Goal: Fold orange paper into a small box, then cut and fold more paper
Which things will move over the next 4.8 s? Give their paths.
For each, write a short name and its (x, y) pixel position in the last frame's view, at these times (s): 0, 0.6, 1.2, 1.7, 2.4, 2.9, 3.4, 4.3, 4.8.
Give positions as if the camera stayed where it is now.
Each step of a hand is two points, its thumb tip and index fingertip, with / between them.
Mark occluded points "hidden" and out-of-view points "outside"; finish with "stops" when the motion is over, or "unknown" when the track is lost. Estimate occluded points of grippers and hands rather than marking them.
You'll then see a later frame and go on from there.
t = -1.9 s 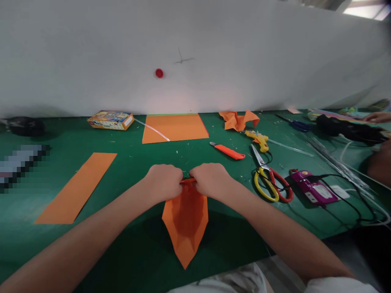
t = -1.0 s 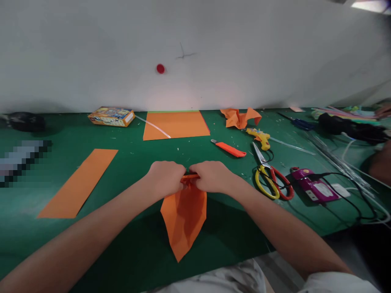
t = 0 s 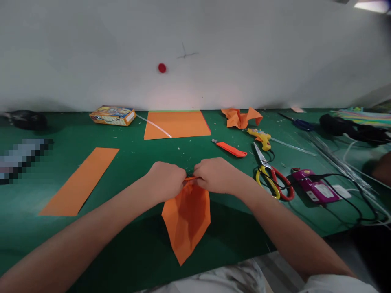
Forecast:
partly folded orange paper box: (186, 215) (194, 220) (200, 210) (199, 197) (192, 194) (192, 189) (191, 187) (190, 188) (188, 188)
left hand: (181, 180)/(174, 189) (182, 179)/(177, 188) (179, 178)/(173, 187) (182, 179)/(171, 190) (177, 188)/(183, 169) (174, 192)/(187, 179) (177, 189)/(182, 184) (180, 188)/(178, 188) (180, 190)/(178, 191)
right hand: (197, 178)/(202, 184) (194, 178)/(198, 182) (192, 176)/(195, 179) (198, 186)/(196, 183) (200, 198)/(195, 200) (197, 183)/(192, 181) (190, 183)/(187, 179) (192, 180)/(188, 182) (189, 185)/(187, 187)

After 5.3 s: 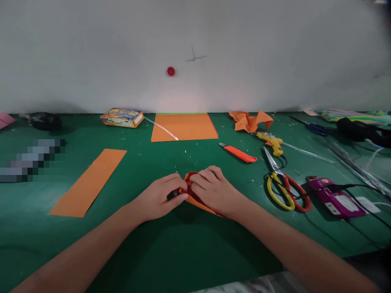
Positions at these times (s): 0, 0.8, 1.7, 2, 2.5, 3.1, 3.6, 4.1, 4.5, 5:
partly folded orange paper box: (195, 195) (199, 193) (198, 192) (201, 197) (201, 196) (203, 199) (198, 195) (199, 195) (197, 192) (196, 196)
right hand: (197, 187)/(193, 188) (203, 193)/(200, 194) (202, 190)/(197, 193) (203, 195)/(192, 192) (196, 192)/(189, 192) (201, 190)/(198, 192) (197, 196)/(193, 197) (204, 205)/(188, 195) (206, 200)/(201, 203) (199, 204)/(187, 200)

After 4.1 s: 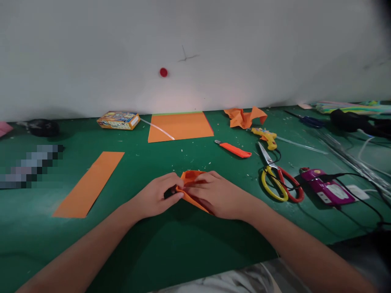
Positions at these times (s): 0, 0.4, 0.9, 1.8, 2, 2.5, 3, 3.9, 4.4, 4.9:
partly folded orange paper box: (195, 192) (194, 189) (193, 193) (192, 197) (191, 196) (188, 195) (196, 187) (186, 193) (182, 167) (181, 161)
left hand: (182, 193)/(181, 192) (183, 196)/(184, 193) (183, 195)/(182, 193) (182, 198)/(182, 193) (176, 196)/(184, 183) (180, 196)/(184, 176) (180, 194)/(183, 167) (160, 186)/(170, 190) (166, 187)/(165, 191) (176, 185)/(177, 186)
right hand: (200, 201)/(185, 192) (203, 196)/(198, 199) (195, 200)/(184, 197) (194, 204)/(181, 195) (194, 202)/(185, 201) (193, 202)/(180, 197) (207, 183)/(195, 183) (194, 201)/(182, 200) (218, 172)/(204, 177) (190, 197)/(181, 183)

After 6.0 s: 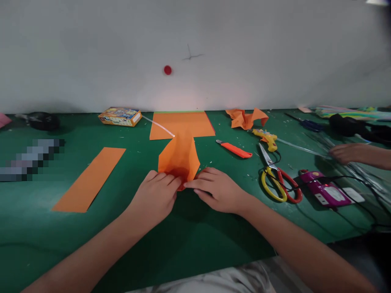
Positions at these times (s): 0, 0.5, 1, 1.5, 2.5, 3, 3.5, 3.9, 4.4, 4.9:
partly folded orange paper box: (180, 160) (185, 158) (179, 158) (183, 161) (179, 176) (188, 191) (187, 191) (185, 196) (185, 199) (187, 198)
left hand: (174, 188)/(180, 186) (174, 182)/(184, 179) (177, 187)/(185, 183) (181, 191)/(188, 188) (181, 182)/(167, 152) (175, 174)/(168, 155) (171, 167)/(166, 160) (174, 168)/(165, 163) (178, 176)/(177, 165) (181, 175)/(176, 165)
right hand: (197, 190)/(185, 188) (201, 184)/(192, 184) (199, 188)/(190, 189) (193, 194)/(192, 192) (196, 191)/(186, 187) (205, 181)/(189, 169) (204, 178)/(196, 166) (203, 180)/(194, 182) (203, 184)/(191, 187) (201, 181)/(191, 184)

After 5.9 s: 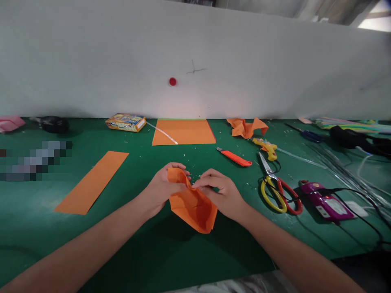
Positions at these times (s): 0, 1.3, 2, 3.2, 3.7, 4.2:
left hand: (191, 187)/(184, 170) (187, 187)/(189, 181) (189, 192)/(187, 193) (196, 177)/(198, 181) (186, 183)/(194, 178) (186, 192)/(192, 198)
right hand: (203, 186)/(192, 189) (199, 185)/(199, 168) (199, 187)/(200, 163) (198, 188)/(195, 169) (199, 186)/(197, 165) (198, 191)/(194, 185)

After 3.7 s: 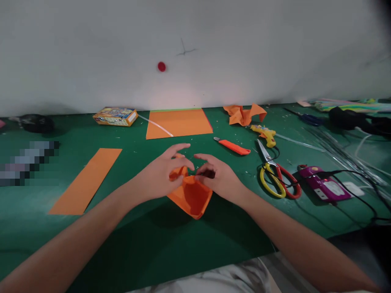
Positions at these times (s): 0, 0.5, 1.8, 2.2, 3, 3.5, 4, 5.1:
partly folded orange paper box: (191, 195) (191, 204) (190, 203) (186, 200) (192, 201) (190, 195) (192, 197) (189, 198)
left hand: (182, 176)/(190, 171) (183, 185)/(190, 190) (166, 180)/(158, 183) (178, 165)/(169, 170) (190, 177)/(194, 162) (191, 167)/(192, 155) (193, 168)/(195, 161) (182, 182)/(172, 187)
right hand: (197, 178)/(193, 157) (196, 183)/(191, 178) (197, 185)/(188, 190) (195, 185)/(187, 188) (197, 186)/(198, 188) (192, 184)/(199, 170) (195, 182)/(198, 181) (197, 187)/(193, 183)

